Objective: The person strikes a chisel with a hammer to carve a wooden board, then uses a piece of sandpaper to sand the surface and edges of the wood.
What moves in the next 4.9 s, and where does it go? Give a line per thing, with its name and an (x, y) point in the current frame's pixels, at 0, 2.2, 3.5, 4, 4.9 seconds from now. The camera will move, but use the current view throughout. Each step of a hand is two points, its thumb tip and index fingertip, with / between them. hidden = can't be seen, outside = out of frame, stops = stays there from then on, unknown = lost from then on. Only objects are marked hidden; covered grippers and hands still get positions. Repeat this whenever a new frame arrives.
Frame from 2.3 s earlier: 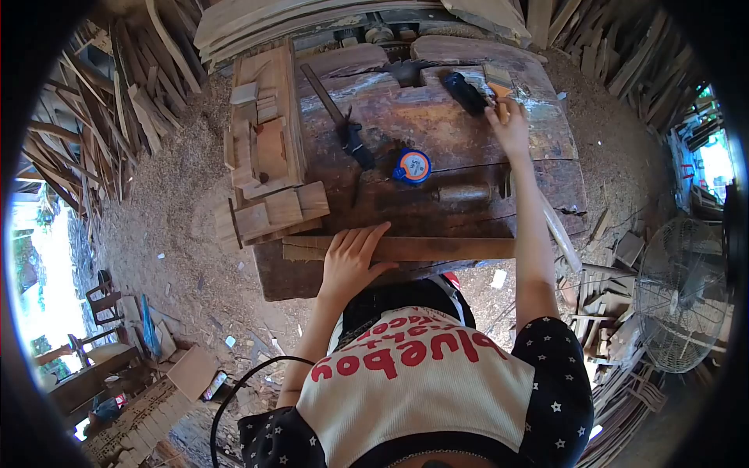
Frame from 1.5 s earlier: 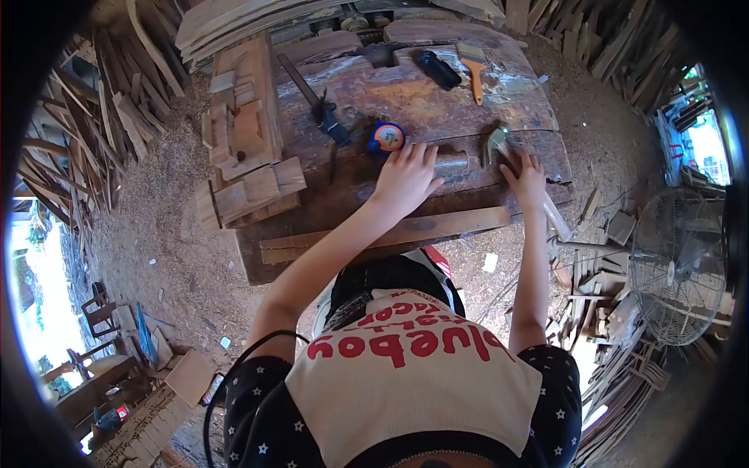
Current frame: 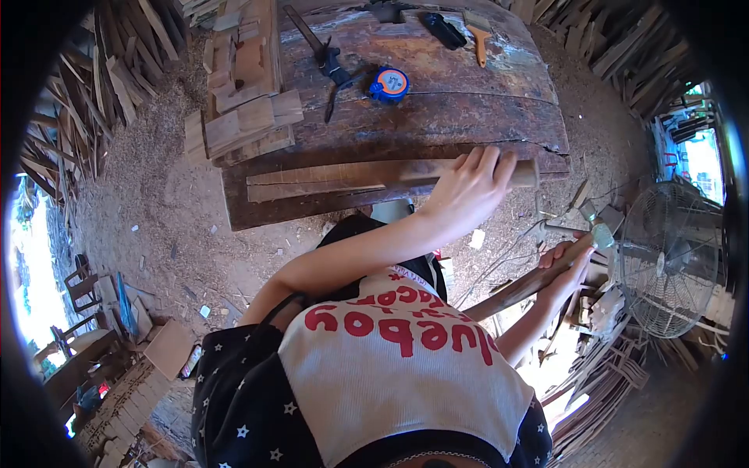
wood-handled chisel: (462, 173) (414, 177) (335, 173) (319, 173) (436, 189)
claw hammer: (538, 278) (494, 271) (483, 241) (416, 243) (509, 239)
left hand: (500, 195)/(503, 159) (464, 196)/(462, 172) (386, 177)/(378, 152) (373, 169)/(357, 150) (477, 209)/(482, 196)
right hand: (595, 249)/(578, 231) (506, 228)/(503, 215) (537, 186)/(521, 169) (446, 187)/(440, 181) (545, 184)/(536, 175)

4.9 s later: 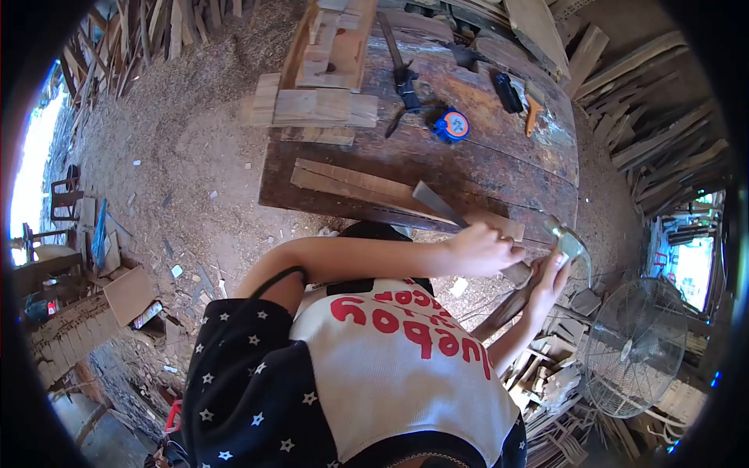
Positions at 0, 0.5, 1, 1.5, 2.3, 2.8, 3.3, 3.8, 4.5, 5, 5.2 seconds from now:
wood-handled chisel: (470, 232) (470, 222) (437, 203) (417, 189) (379, 166) (355, 159) (486, 224) (477, 223) (429, 205) (389, 185) (388, 186)
claw hammer: (530, 289) (537, 327) (503, 304) (529, 292) (514, 257) (466, 237) (518, 295) (540, 324) (526, 296) (490, 279) (517, 271)
left hand: (496, 259)/(504, 249) (503, 242)/(510, 228) (475, 226)/(480, 205) (456, 209)/(455, 190) (422, 177)/(417, 154) (404, 167)/(394, 145) (512, 246)/(529, 236) (502, 237)/(516, 227) (462, 219)/(473, 206) (422, 194)/(432, 178) (422, 197)/(433, 176)
right hand: (560, 254)/(553, 245) (576, 301)/(570, 294) (527, 269)/(514, 264) (562, 265)/(548, 252) (549, 223)/(534, 210) (464, 198)/(461, 192) (546, 264)/(546, 254) (580, 307)/(571, 294) (564, 269)/(547, 262) (499, 243)/(491, 237) (549, 239)/(535, 232)

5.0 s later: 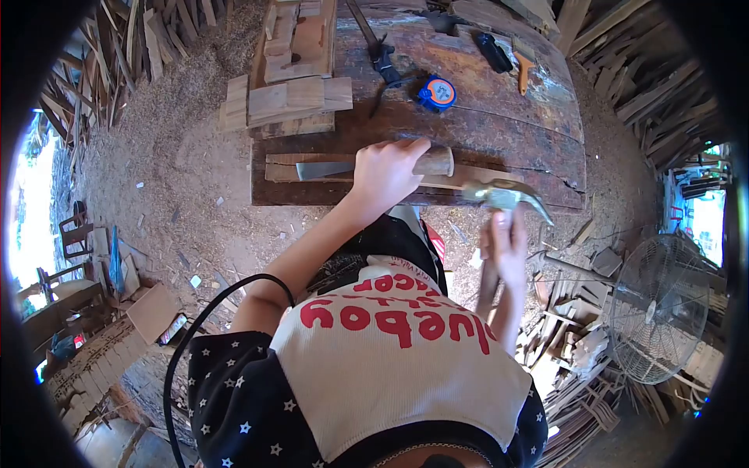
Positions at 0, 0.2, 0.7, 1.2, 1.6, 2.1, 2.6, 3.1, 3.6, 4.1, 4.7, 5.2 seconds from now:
wood-handled chisel: (374, 165) (373, 167) (338, 155) (331, 143) (505, 214) (498, 194) (460, 170) (440, 165) (404, 153) (371, 151) (327, 147) (304, 138)
claw hammer: (495, 252) (523, 240) (468, 223) (498, 224) (542, 277) (541, 286) (541, 265) (542, 253) (501, 237) (526, 219) (471, 219) (482, 227)
left hand: (412, 169)/(419, 151) (412, 173)/(419, 148) (380, 157)/(379, 130) (367, 139)/(360, 111) (530, 230)/(542, 223) (523, 213)/(534, 194) (493, 183)/(502, 160) (475, 174)/(486, 154) (443, 159)/(448, 139) (411, 158)/(416, 131) (366, 149)/(370, 124) (336, 132)/(327, 100)
right hand: (500, 212)/(492, 206) (554, 202)/(539, 195) (448, 187)/(449, 177) (496, 180)/(489, 172) (571, 242)/(565, 238) (561, 262)/(560, 257) (556, 234)/(553, 224) (585, 222)/(573, 213) (511, 199)/(502, 194) (547, 170)/(531, 169) (445, 172)/(447, 160) (465, 183)/(466, 174)

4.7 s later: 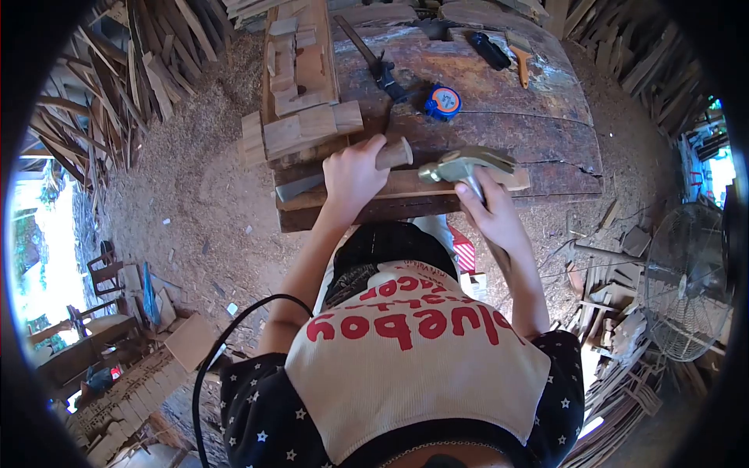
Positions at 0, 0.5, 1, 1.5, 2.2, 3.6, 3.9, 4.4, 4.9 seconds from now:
wood-handled chisel: (345, 171) (322, 166) (501, 202) (498, 185) (488, 180) (492, 176) (485, 177) (479, 173) (463, 166)
claw hammer: (489, 222) (502, 228) (561, 301) (572, 273) (573, 258) (580, 266) (578, 265) (570, 252) (569, 247)
left hand: (382, 167)/(382, 144) (351, 156)/(337, 128) (529, 223)/(548, 205) (529, 200)/(538, 181) (522, 189)/(531, 170) (524, 185)/(537, 165) (519, 187)/(532, 165) (513, 182)/(525, 161) (503, 173)/(507, 149)
right hand: (459, 180)/(460, 168) (479, 188)/(480, 179) (599, 263)/(591, 261) (609, 238)/(588, 232) (596, 213)/(575, 215) (606, 211)/(588, 214) (605, 209)/(586, 212) (586, 200)/(570, 207) (610, 201)/(587, 200)

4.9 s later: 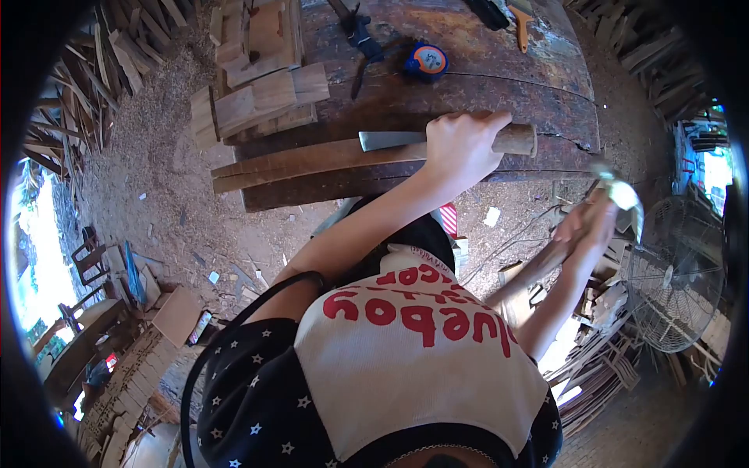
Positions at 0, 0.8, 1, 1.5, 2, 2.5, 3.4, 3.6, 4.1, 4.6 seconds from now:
wood-handled chisel: (447, 139) (449, 165) (436, 157) (413, 153) (373, 154) (347, 158) (267, 178) (302, 169) (444, 153) (493, 181)
claw hammer: (562, 243) (564, 258) (585, 281) (522, 248) (525, 241) (485, 233) (554, 206) (555, 188) (567, 223) (564, 266)
long narrow wooden board: (355, 153) (355, 153) (355, 153) (355, 153) (355, 153) (355, 153) (371, 152) (397, 159) (486, 158) (451, 153)
left hand: (494, 150)/(502, 124) (487, 180)/(504, 164) (480, 167)/(491, 151) (455, 157)/(462, 133) (417, 157)/(422, 127) (391, 162)/(393, 131) (311, 179)/(296, 148) (334, 175)/(338, 143) (465, 165)/(468, 136) (517, 214)/(537, 192)
right hand: (614, 202)/(588, 193) (620, 215)/(598, 199) (652, 280)/(643, 246) (538, 206)/(528, 194) (554, 195)/(534, 184) (487, 188)/(479, 184) (567, 156)/(554, 163) (565, 138)/(552, 151) (583, 184)/(574, 190) (601, 238)/(587, 233)

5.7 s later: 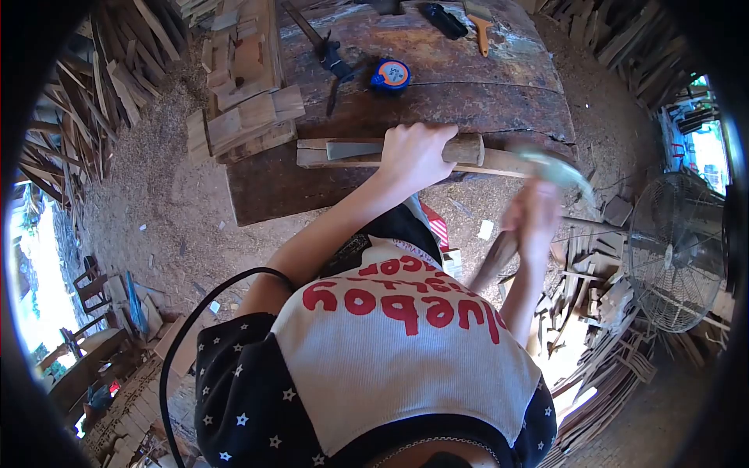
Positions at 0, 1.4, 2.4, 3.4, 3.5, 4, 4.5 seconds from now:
wood-handled chisel: (404, 149) (467, 172) (421, 144) (363, 138) (351, 140) (369, 122) (406, 39)
claw hammer: (517, 227) (561, 274) (518, 228) (493, 194) (500, 189) (514, 187) (559, 134)
left hand: (445, 160)/(447, 135) (494, 201)/(509, 184) (471, 160)/(473, 140) (403, 148)/(402, 120) (392, 148)/(392, 120) (409, 136)/(398, 104) (461, 57)/(449, 40)
right hand: (536, 182)/(521, 183) (614, 246)/(602, 238) (526, 194)/(513, 195) (482, 156)/(471, 157) (491, 149)/(480, 148) (507, 148)/(495, 150) (527, 96)/(535, 89)

